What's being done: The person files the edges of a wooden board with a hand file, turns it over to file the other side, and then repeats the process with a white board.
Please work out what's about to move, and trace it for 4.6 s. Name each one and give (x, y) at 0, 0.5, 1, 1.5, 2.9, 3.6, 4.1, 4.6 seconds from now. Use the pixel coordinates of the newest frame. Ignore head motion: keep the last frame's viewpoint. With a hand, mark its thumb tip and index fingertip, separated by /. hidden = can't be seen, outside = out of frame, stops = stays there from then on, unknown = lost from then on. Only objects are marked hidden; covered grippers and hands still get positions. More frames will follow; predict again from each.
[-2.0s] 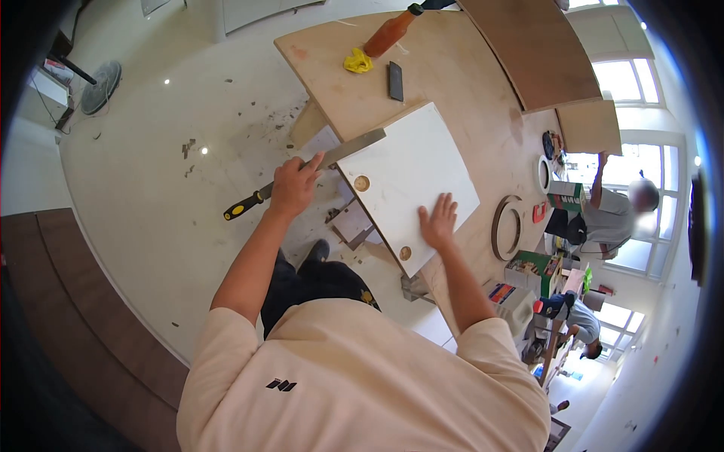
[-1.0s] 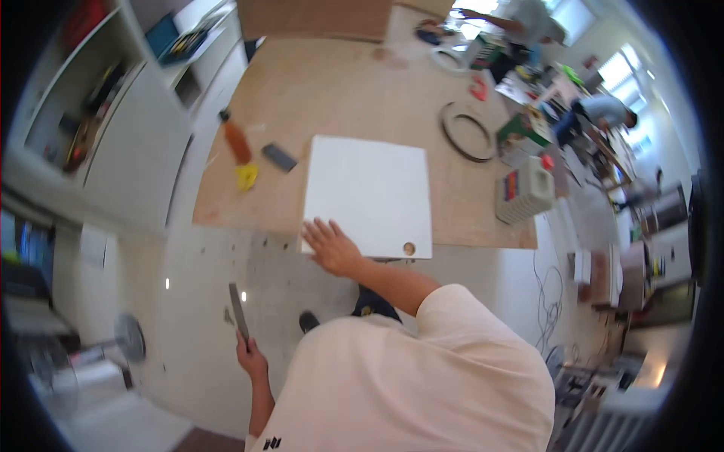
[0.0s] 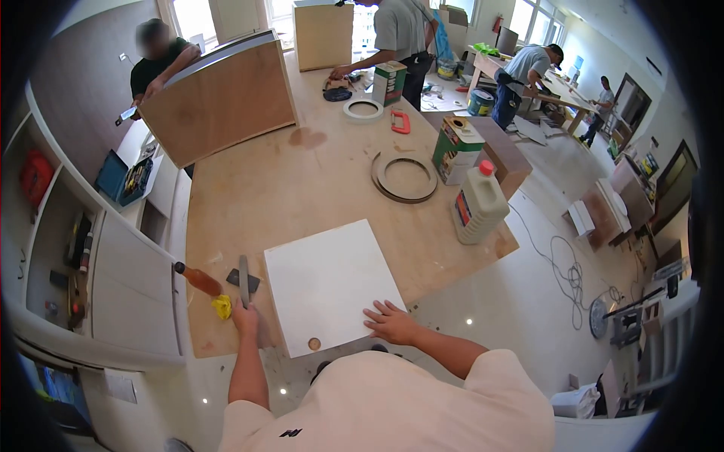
metal hand file with black and yellow handle: (244, 301) (269, 312) (375, 347) (470, 401) (402, 449) (403, 444) (419, 444) (435, 442)
left hand: (250, 304)/(238, 298) (274, 320)/(268, 307) (356, 334)/(354, 306) (351, 345)/(359, 321) (362, 340)/(368, 314) (335, 352)/(346, 328) (303, 359)/(316, 335) (344, 347)/(355, 319)
right hand: (373, 337)/(368, 322) (361, 323)/(360, 313) (408, 332)/(390, 328) (489, 386)/(484, 387) outside outside/(397, 448) outside (427, 446)/(430, 446)

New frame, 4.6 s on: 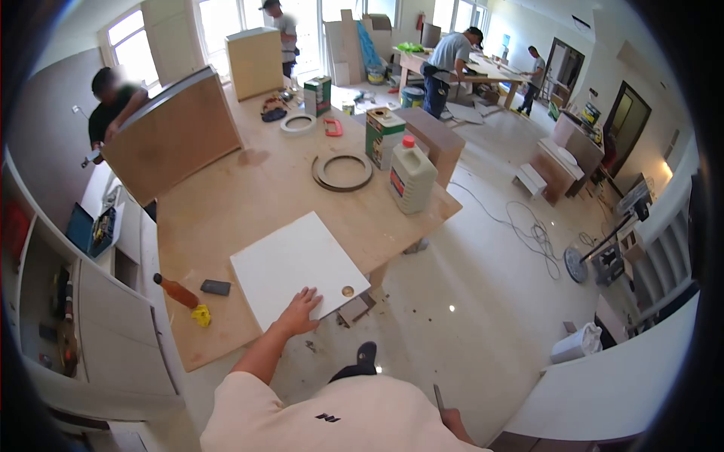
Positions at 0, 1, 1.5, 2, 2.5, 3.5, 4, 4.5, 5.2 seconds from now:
metal hand file with black and yellow handle: (441, 409) (418, 347) (356, 331) (342, 324) (305, 348) (337, 320) (345, 320) (362, 289) (411, 333)
left hand: (317, 325)/(320, 296) (330, 308)/(323, 274) (295, 326)/(305, 285) (274, 317)/(299, 287) (260, 308)/(286, 281) (275, 317)/(281, 283) (298, 332)/(283, 284) (296, 333)/(282, 284) (363, 291)/(354, 270)
right hand: (435, 415)/(438, 415) (416, 351)/(422, 340) (354, 338)/(361, 325) (337, 331)/(343, 319) (305, 354)/(307, 342) (327, 331)/(333, 320) (341, 323)/(349, 311) (362, 299)/(368, 286) (404, 338)/(413, 328)

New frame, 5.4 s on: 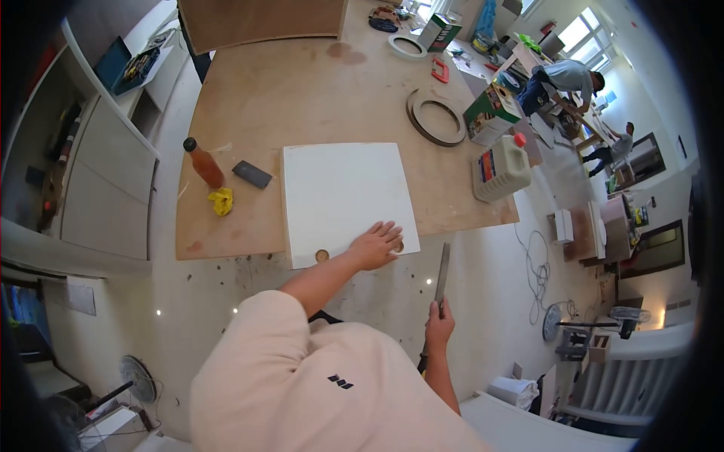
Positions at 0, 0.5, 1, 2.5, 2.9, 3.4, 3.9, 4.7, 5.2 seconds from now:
metal hand file with black and yellow handle: (439, 301) (443, 248) (438, 195) (447, 209) stops
white board with two hinge holes: (347, 201) (351, 202) (346, 203) (339, 198) (360, 176) (420, 158) (448, 168) (364, 183) (347, 205)
left hand: (396, 258)/(399, 236) (348, 266)/(354, 242) (271, 275)/(260, 266) (281, 257)/(288, 256) (317, 250)/(319, 229) (420, 247)/(436, 217) (436, 245)/(465, 226) (329, 253)/(331, 240) (289, 270)/(298, 265)
right hand: (432, 304)/(441, 296) (435, 247)/(447, 238) (436, 200)/(441, 191) (413, 245)/(408, 246) (409, 245)/(404, 247) (422, 252)/(418, 239) (436, 249)/(450, 230) (393, 258)/(402, 244) (408, 253)/(414, 236)

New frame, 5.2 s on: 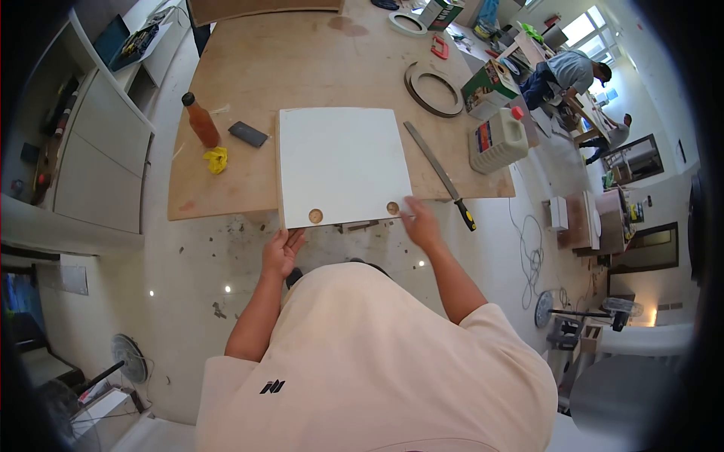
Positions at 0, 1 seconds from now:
metal hand file with black and yellow handle: (442, 174) (453, 164)
left hand: (282, 228)/(290, 223) (321, 235)/(312, 231)
right hand: (403, 214)/(410, 197) (464, 200)/(462, 193)

